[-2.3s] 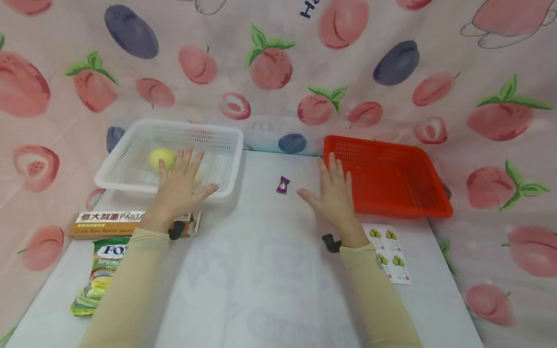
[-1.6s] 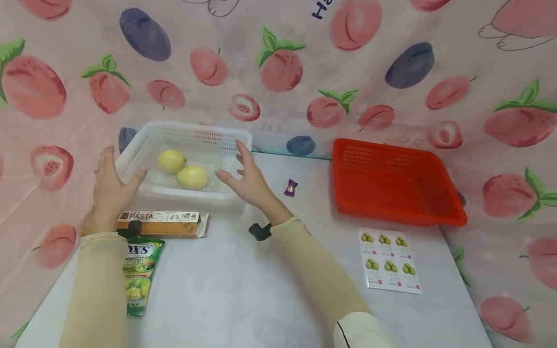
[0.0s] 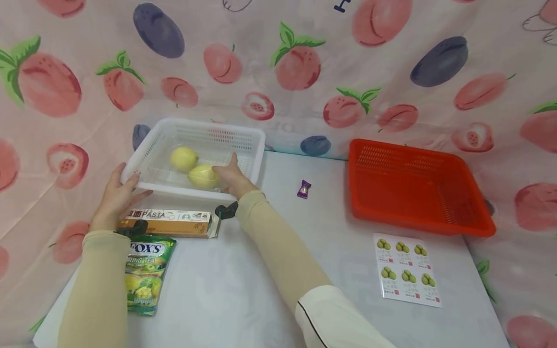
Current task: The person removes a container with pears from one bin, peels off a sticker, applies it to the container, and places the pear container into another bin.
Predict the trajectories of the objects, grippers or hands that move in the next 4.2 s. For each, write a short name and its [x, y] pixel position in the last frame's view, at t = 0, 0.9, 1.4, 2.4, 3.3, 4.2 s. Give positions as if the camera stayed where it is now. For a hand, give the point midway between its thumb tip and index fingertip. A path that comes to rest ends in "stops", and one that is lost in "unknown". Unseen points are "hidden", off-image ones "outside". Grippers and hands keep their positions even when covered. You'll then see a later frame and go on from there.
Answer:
clear plastic container with two pears: [194, 162] [193, 163] [192, 156] [205, 152] [265, 170] [304, 228]
right hand: [226, 161] [226, 159] [225, 151] [246, 141] [313, 158] [352, 219]

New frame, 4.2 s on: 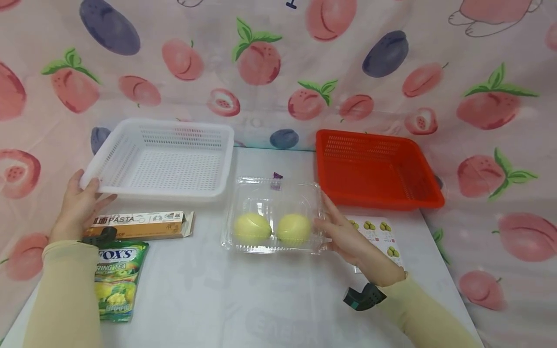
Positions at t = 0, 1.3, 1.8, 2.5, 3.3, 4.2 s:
clear plastic container with two pears: [273, 217] [276, 226] stops
left hand: [97, 170] [93, 148] [132, 147] [176, 156] [224, 190] [242, 210]
right hand: [319, 205] [317, 216] [318, 215] [351, 214] [371, 217] [360, 219]

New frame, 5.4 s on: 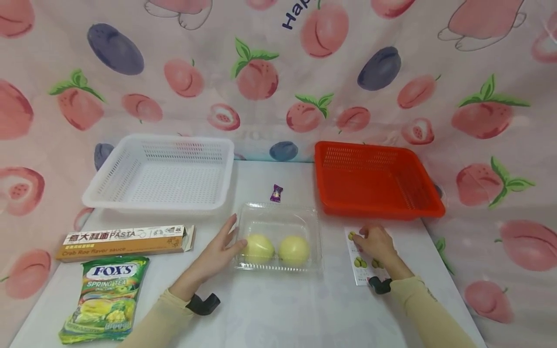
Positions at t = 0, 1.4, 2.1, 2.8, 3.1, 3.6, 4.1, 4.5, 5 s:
white pear label sticker: [352, 240] [354, 238] [353, 240] [316, 225] [291, 225] [283, 225] [281, 227] stops
right hand: [358, 235] [359, 234] [363, 233] [326, 217] [301, 217] [292, 218] [290, 221] stops

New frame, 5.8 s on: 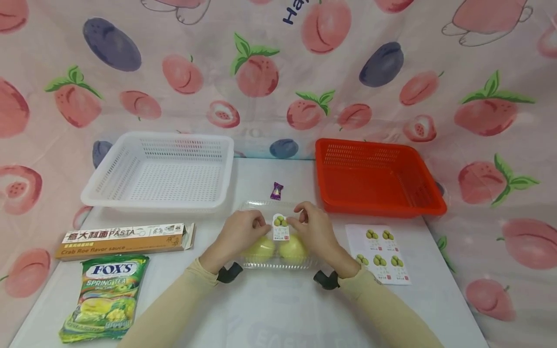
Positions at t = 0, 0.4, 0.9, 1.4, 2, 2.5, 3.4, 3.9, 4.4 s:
clear plastic container with two pears: [278, 238] [278, 238] [278, 238] [278, 238] [278, 238] [278, 237] [281, 226] [303, 193] [337, 167]
white pear label sticker: [280, 227] [281, 227] [281, 227] [281, 227] [281, 227] [281, 227] [286, 216] [306, 180] [339, 152]
left hand: [268, 228] [243, 220] [236, 224] [240, 224] [242, 227] [243, 228] [241, 216] [262, 185] [297, 158]
right hand: [294, 215] [352, 199] [428, 184] [439, 187] [439, 194] stops

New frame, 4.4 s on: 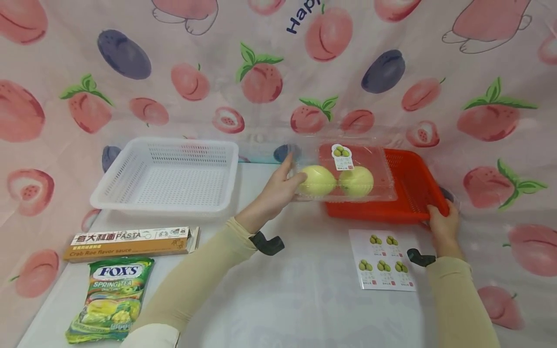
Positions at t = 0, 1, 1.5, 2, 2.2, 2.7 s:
clear plastic container with two pears: [339, 171] [369, 177] [370, 183] [372, 185] stops
white pear label sticker: [342, 157] [373, 166] [373, 174] [374, 176] stops
left hand: [300, 162] [339, 166] [343, 172] [347, 175] [347, 173] [347, 178]

